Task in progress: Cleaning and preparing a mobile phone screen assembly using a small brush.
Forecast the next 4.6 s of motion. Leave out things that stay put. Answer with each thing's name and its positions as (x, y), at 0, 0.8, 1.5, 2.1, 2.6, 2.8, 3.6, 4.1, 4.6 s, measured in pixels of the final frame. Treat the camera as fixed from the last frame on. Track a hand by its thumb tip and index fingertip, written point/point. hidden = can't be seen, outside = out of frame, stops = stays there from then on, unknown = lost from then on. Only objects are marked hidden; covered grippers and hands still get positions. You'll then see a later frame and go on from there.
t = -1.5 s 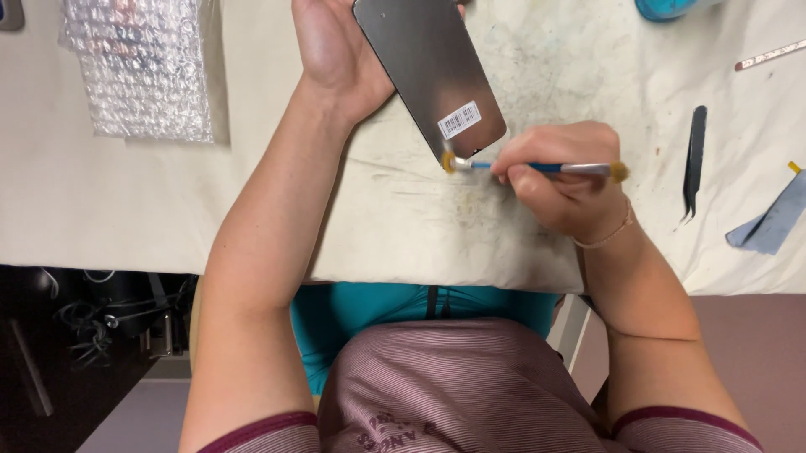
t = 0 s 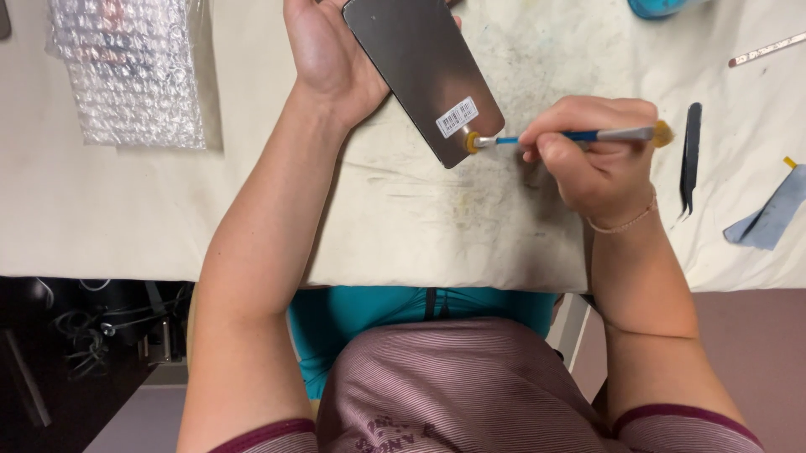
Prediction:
phone screen assembly with orange flex cable: (422, 69) (421, 73) (420, 68) (439, 70) (460, 68) (438, 46) (410, 48) (380, 36) (311, 29)
blue double-ended brush: (569, 137) (570, 110) (558, 124) (715, 150) (667, 175) (647, 152) stops
long black-handled brush: hidden hidden hidden outside outside outside outside outside (564, 241)
left hand: outside (285, 63)/(333, 80) outside outside outside (364, 2)/outside outside outside outside
right hand: (550, 125)/(527, 139) (556, 103)/(529, 105) (547, 113)/(522, 119) (722, 135)/(699, 169) (660, 157)/(694, 208) (758, 103)/(730, 152) outside outside (464, 136)/(453, 119)

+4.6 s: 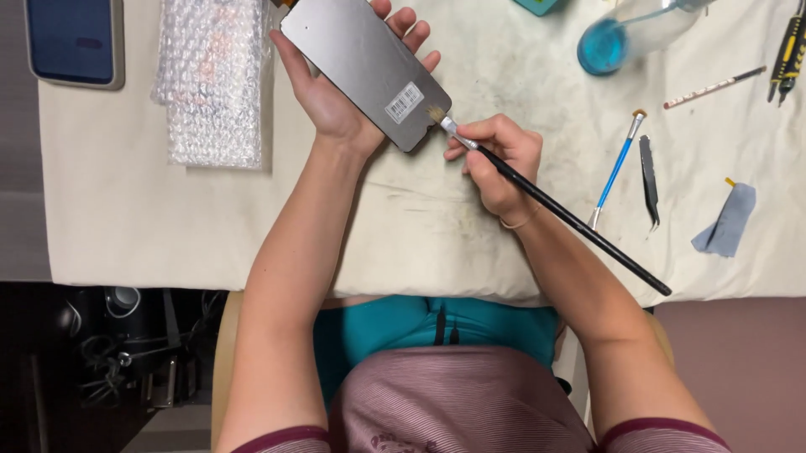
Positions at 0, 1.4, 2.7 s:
phone screen assembly with orange flex cable: (365, 65) (375, 78) (387, 85)
long black-handled brush: (552, 204) (513, 208) (514, 190)
left hand: (273, 34)/(384, 10) (287, 44)/(387, 31) (302, 49)/(419, 44)
right hand: (470, 146)/(461, 135) (453, 151)/(437, 150) (458, 137)/(443, 130)

